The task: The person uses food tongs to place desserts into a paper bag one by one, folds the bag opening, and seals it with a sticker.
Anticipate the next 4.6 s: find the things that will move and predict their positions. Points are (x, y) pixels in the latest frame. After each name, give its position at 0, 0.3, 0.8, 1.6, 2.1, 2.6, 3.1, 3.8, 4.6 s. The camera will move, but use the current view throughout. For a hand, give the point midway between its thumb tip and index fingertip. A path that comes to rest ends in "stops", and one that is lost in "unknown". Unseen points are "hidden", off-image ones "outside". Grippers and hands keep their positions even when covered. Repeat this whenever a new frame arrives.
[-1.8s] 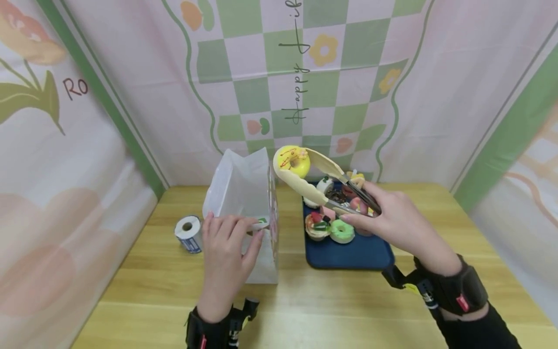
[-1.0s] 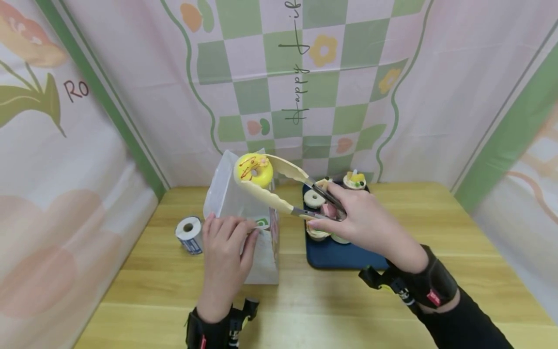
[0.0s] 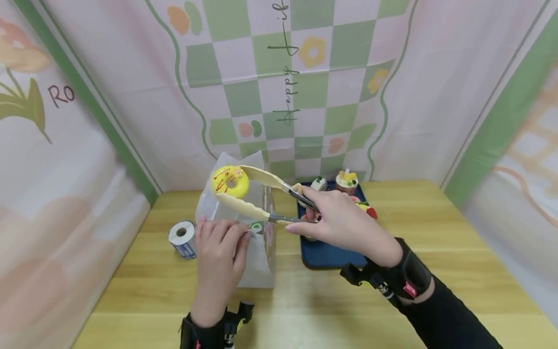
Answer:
cream-tipped food tongs: (272, 200) (272, 199) (280, 199) (325, 206) (338, 210) (348, 215) (355, 223) (358, 235) (358, 239)
right hand: (301, 220) (301, 218) (312, 219) (352, 230) (363, 235) (372, 238) (376, 235) (385, 243) (386, 247)

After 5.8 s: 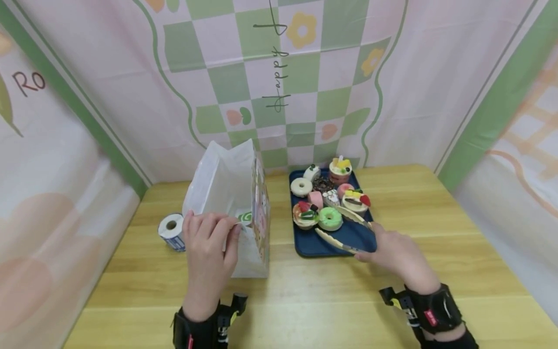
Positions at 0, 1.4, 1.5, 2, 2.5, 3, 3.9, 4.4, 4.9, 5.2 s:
cream-tipped food tongs: (350, 235) (352, 228) (353, 228) (356, 224) (356, 219) (354, 210) (345, 196) (332, 190) (316, 187) (308, 187)
green iced donut: (330, 218) (330, 215) (331, 215) (333, 210) (332, 203) (330, 192) (318, 172) (301, 166) (283, 160) (273, 161)
right hand: (374, 241) (377, 236) (378, 235) (381, 233) (382, 230) (379, 229) (373, 221) (358, 213) (347, 212) (341, 214)

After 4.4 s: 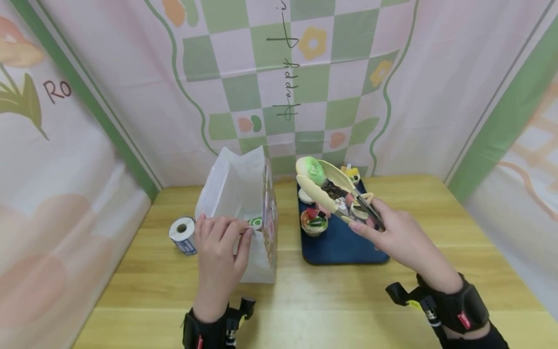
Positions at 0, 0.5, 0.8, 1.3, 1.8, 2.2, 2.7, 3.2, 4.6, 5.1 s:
cream-tipped food tongs: (340, 196) (325, 192) (317, 192) (295, 194) (274, 195) (269, 198) (294, 192) (319, 201) (332, 228) (332, 230)
green iced donut: (310, 172) (293, 166) (284, 167) (258, 168) (236, 173) (232, 176) hidden hidden hidden hidden
right hand: (366, 219) (355, 218) (349, 220) (328, 218) (306, 214) (300, 210) (324, 218) (344, 225) (357, 236) (357, 240)

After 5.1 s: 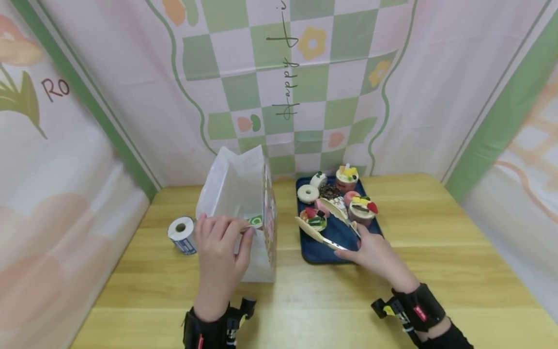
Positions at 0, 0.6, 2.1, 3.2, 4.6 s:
cream-tipped food tongs: (331, 229) (330, 232) (330, 232) (331, 215) (325, 196)
fruit tart with strawberry and green topping: (313, 220) (313, 220) (312, 216) (312, 200) (302, 174)
right hand: (356, 239) (354, 240) (353, 240) (354, 231) (347, 219)

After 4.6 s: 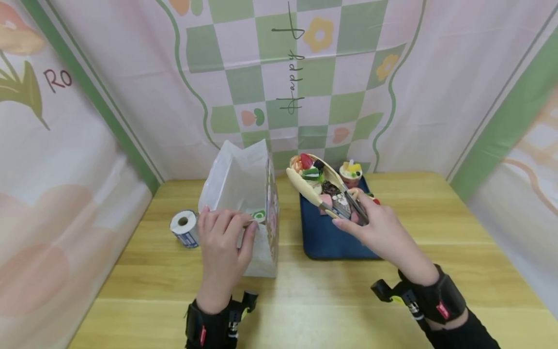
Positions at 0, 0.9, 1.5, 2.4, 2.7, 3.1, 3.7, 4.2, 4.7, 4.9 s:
cream-tipped food tongs: (329, 192) (314, 184) (301, 184) (276, 193) (271, 193) (270, 192) (285, 189) (312, 192) (333, 197) (342, 198)
fruit tart with strawberry and green topping: (307, 170) (289, 157) (274, 158) (245, 168) (241, 169) (243, 176) (254, 214) stops
right hand: (351, 216) (338, 211) (326, 209) (303, 210) (298, 211) (299, 210) (313, 212) (339, 220) (356, 226) (362, 228)

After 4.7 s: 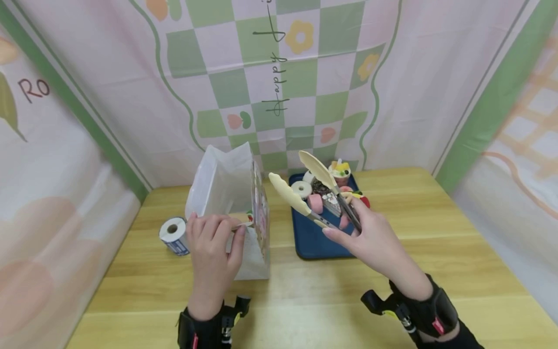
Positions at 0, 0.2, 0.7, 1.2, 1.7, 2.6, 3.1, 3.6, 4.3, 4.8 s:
cream-tipped food tongs: (319, 196) (328, 197) (348, 197) (354, 199) (358, 204) (365, 207) (367, 209) (366, 212) (364, 213) (363, 216)
right hand: (342, 224) (349, 225) (368, 224) (376, 222) (381, 223) (386, 219) (389, 219) (388, 219) (389, 223) (389, 227)

